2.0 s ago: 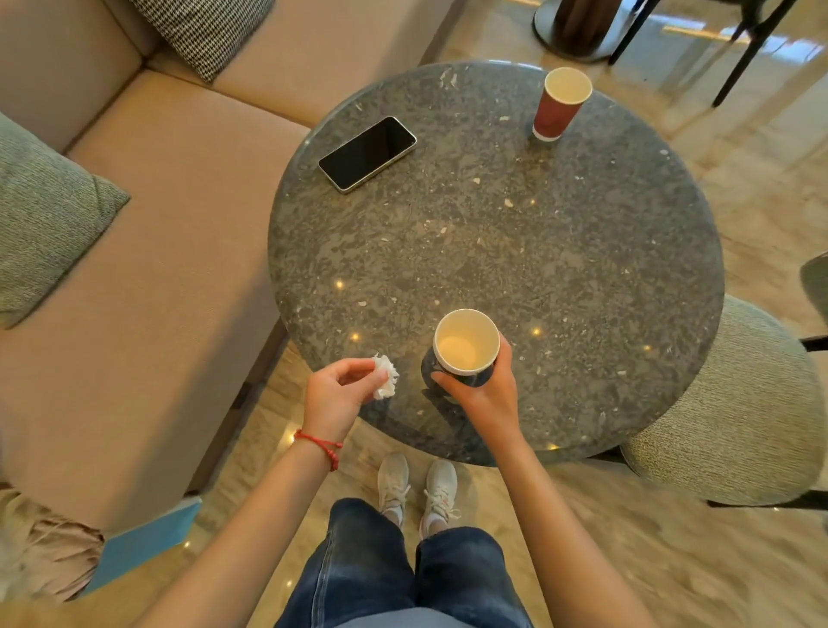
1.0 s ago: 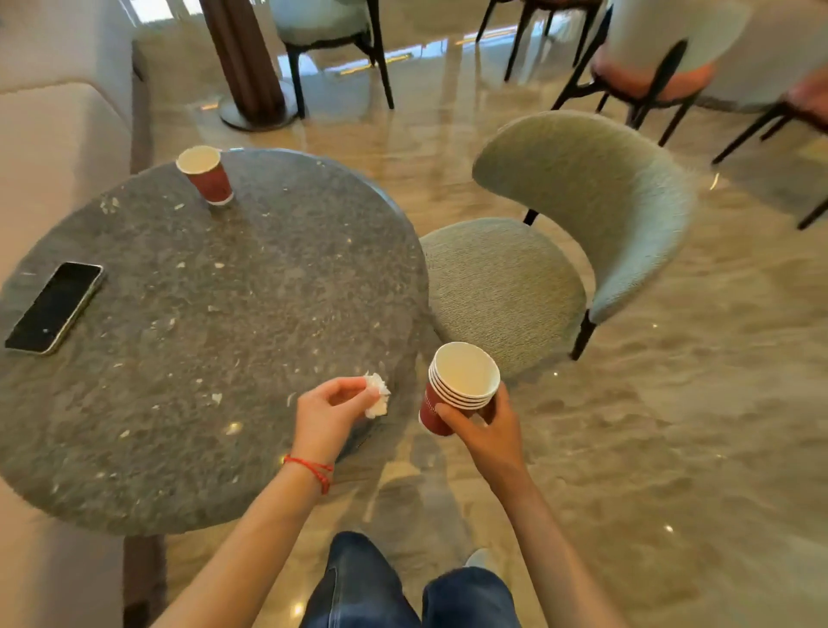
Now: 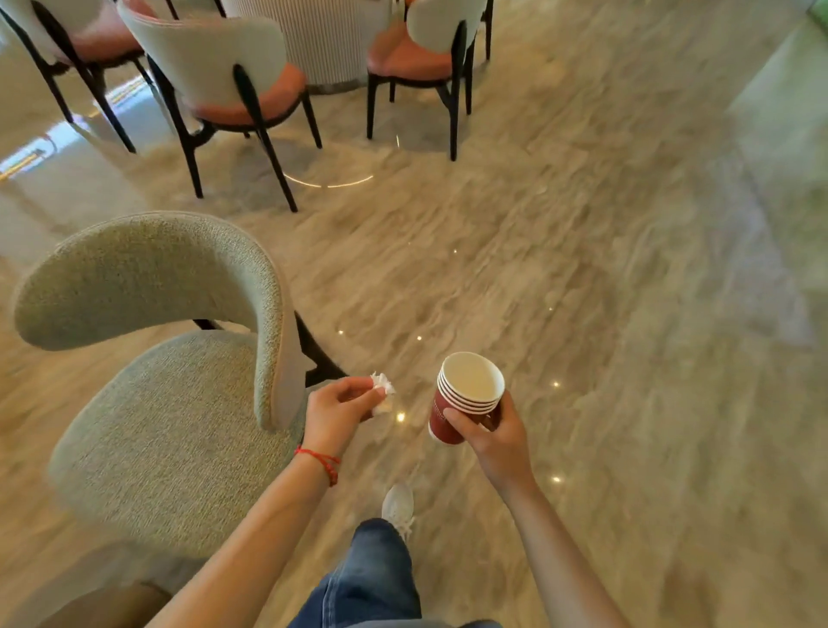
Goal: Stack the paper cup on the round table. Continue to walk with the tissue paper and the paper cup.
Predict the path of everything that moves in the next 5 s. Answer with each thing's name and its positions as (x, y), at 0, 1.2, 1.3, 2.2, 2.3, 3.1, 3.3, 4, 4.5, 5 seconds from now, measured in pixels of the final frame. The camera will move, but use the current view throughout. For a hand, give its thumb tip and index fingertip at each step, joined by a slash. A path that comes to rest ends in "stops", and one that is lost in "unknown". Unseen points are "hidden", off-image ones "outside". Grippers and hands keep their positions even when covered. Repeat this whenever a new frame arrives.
crumpled white tissue: (383, 390) (404, 29) (394, 15) outside outside outside outside outside stops
stack of red paper cups: (466, 395) (460, 23) (447, 4) outside outside outside outside outside outside outside
left hand: (383, 388)/(379, 382) (405, 29)/(401, 26) (395, 14)/(391, 11) outside outside outside outside outside outside outside
right hand: (445, 415)/(467, 379) (449, 29)/(460, 21) (436, 10)/(446, 2) outside outside outside outside outside outside outside

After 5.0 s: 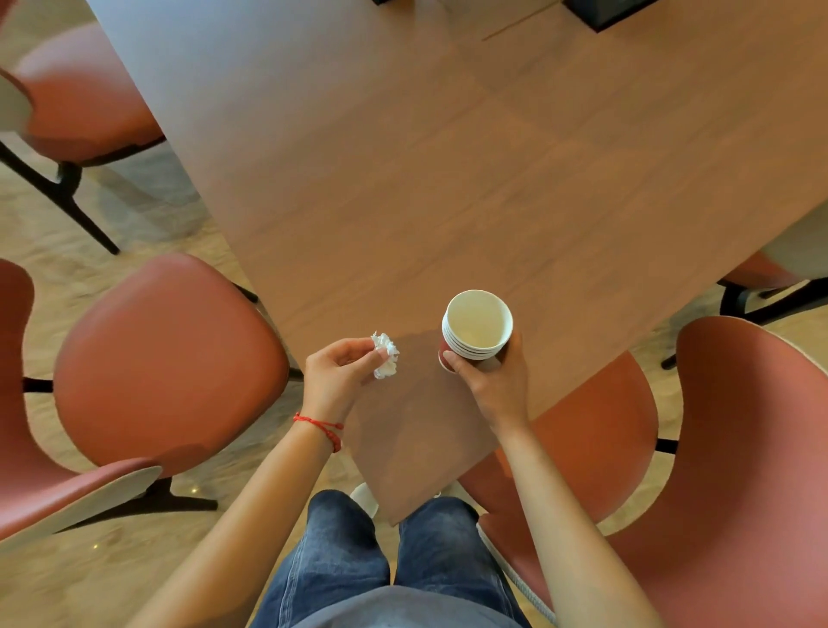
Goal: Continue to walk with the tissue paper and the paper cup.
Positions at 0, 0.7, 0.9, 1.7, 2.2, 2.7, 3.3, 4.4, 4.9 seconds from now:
crumpled white tissue: (384, 355) (118, 496) outside outside outside outside outside outside hidden
stack of red paper cups: (475, 331) (194, 415) (29, 525) outside outside outside outside outside hidden
left hand: (385, 347)/(381, 342) (115, 487)/(103, 487) outside outside outside outside outside outside unknown
right hand: (442, 356)/(481, 322) (184, 469)/(194, 400) (15, 587)/(35, 499) outside outside outside outside outside unknown

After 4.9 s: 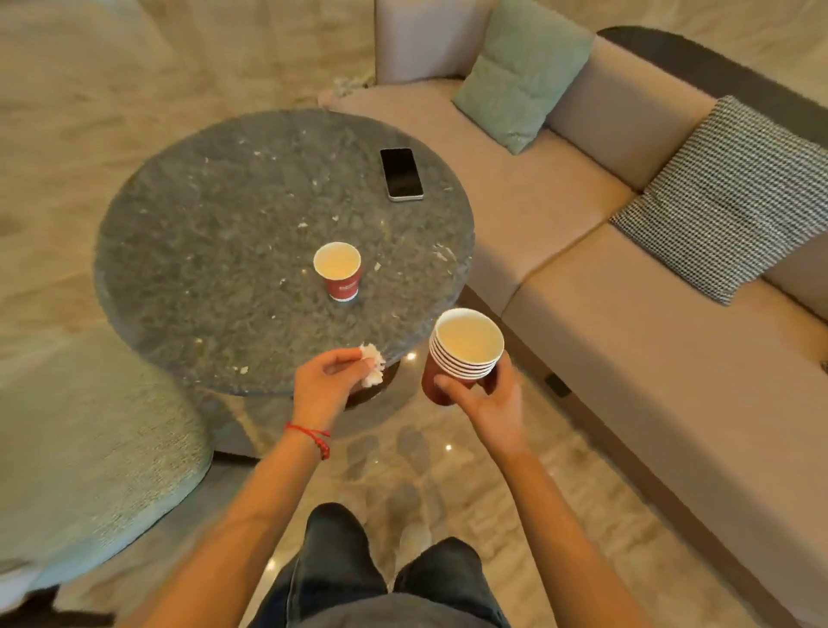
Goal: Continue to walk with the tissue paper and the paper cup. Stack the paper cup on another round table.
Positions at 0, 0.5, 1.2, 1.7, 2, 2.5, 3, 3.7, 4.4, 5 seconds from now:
crumpled white tissue: (371, 365) (296, 288) (277, 283) (279, 294) (287, 286) (360, 263) (477, 326) outside outside outside
stack of red paper cups: (462, 354) (372, 249) (337, 237) (337, 256) (344, 253) (418, 260) (540, 377) outside outside hidden
left hand: (371, 359)/(365, 353) (294, 282)/(288, 276) (276, 280)/(270, 273) (280, 292)/(272, 285) (287, 283)/(280, 277) (362, 262)/(357, 252) (480, 325)/(481, 313) outside outside outside
right hand: (434, 378)/(469, 336) (352, 272)/(380, 235) (322, 263)/(341, 226) (322, 282)/(342, 243) (329, 279)/(346, 244) (394, 280)/(424, 251) (500, 374)/(552, 374) outside outside unknown

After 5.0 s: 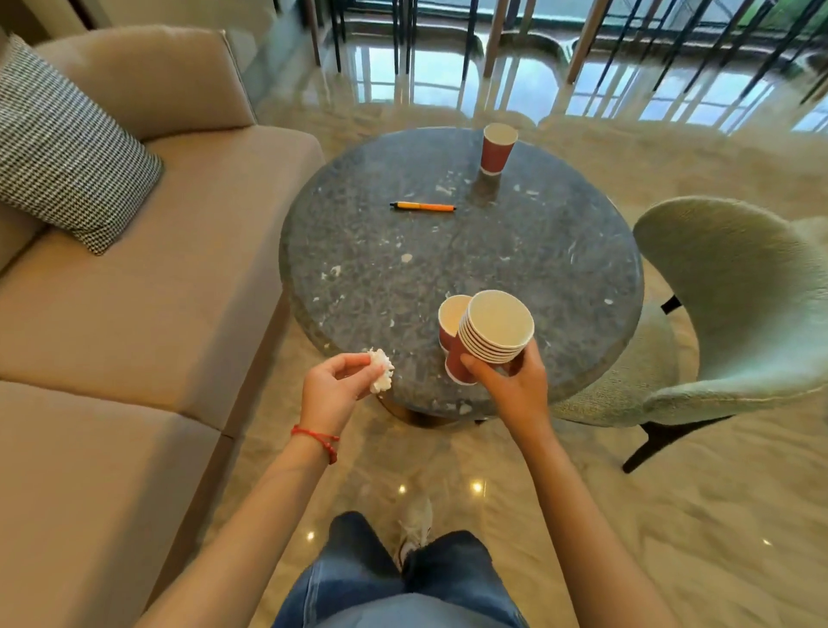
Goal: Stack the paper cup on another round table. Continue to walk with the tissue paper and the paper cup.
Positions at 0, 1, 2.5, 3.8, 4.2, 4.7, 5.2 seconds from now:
crumpled white tissue: (380, 370) (399, 322) (747, 496) outside outside outside outside
stack of red paper cups: (490, 335) (467, 316) outside outside outside outside outside
left hand: (383, 365)/(377, 357) (401, 317)/(399, 309) (751, 493)/(761, 486) outside outside outside outside
right hand: (460, 360)/(497, 321) (442, 338)/(481, 305) (774, 567)/outside outside outside outside outside

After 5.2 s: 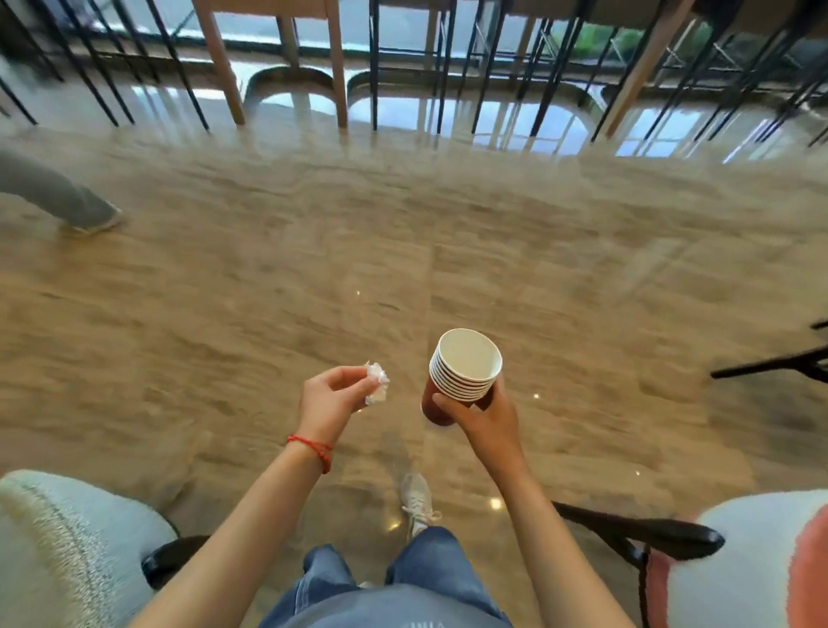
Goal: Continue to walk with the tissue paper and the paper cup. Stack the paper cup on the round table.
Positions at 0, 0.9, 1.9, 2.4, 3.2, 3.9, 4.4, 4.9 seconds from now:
crumpled white tissue: (375, 383) (110, 242) outside outside outside outside outside outside
stack of red paper cups: (463, 373) (174, 194) outside outside outside outside outside outside
left hand: (379, 377)/(376, 372) (111, 239)/(102, 235) outside outside outside outside outside outside
right hand: (433, 399)/(462, 366) (169, 225)/(171, 190) outside outside outside outside outside outside

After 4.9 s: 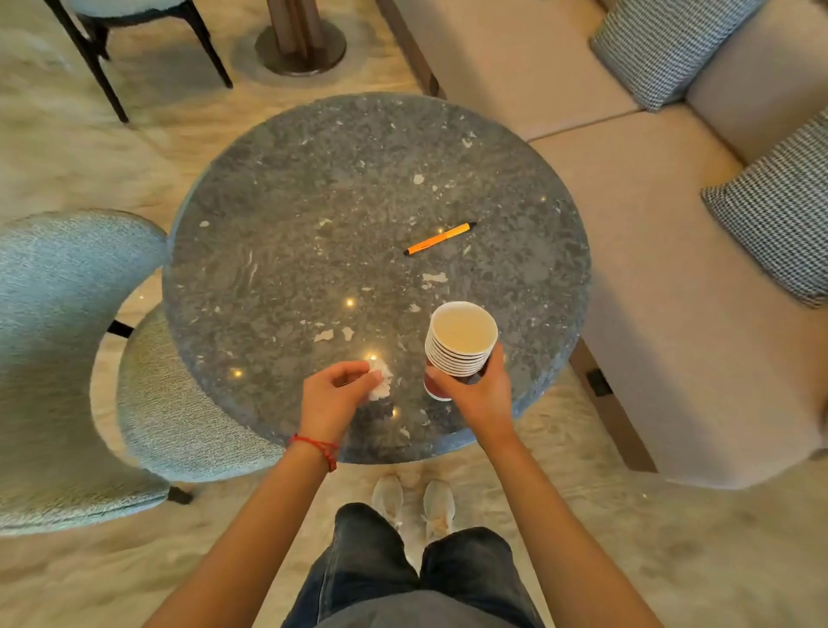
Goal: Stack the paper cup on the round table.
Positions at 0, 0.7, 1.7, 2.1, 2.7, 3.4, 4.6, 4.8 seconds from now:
crumpled white tissue: (379, 379) (657, 456) outside outside hidden hidden hidden hidden
stack of red paper cups: (459, 347) (758, 511) outside outside hidden hidden hidden hidden
left hand: (380, 372)/(373, 362) (661, 452)/(669, 445) outside outside unknown
right hand: (428, 372)/(469, 335) (697, 503)/(770, 516) outside outside unknown

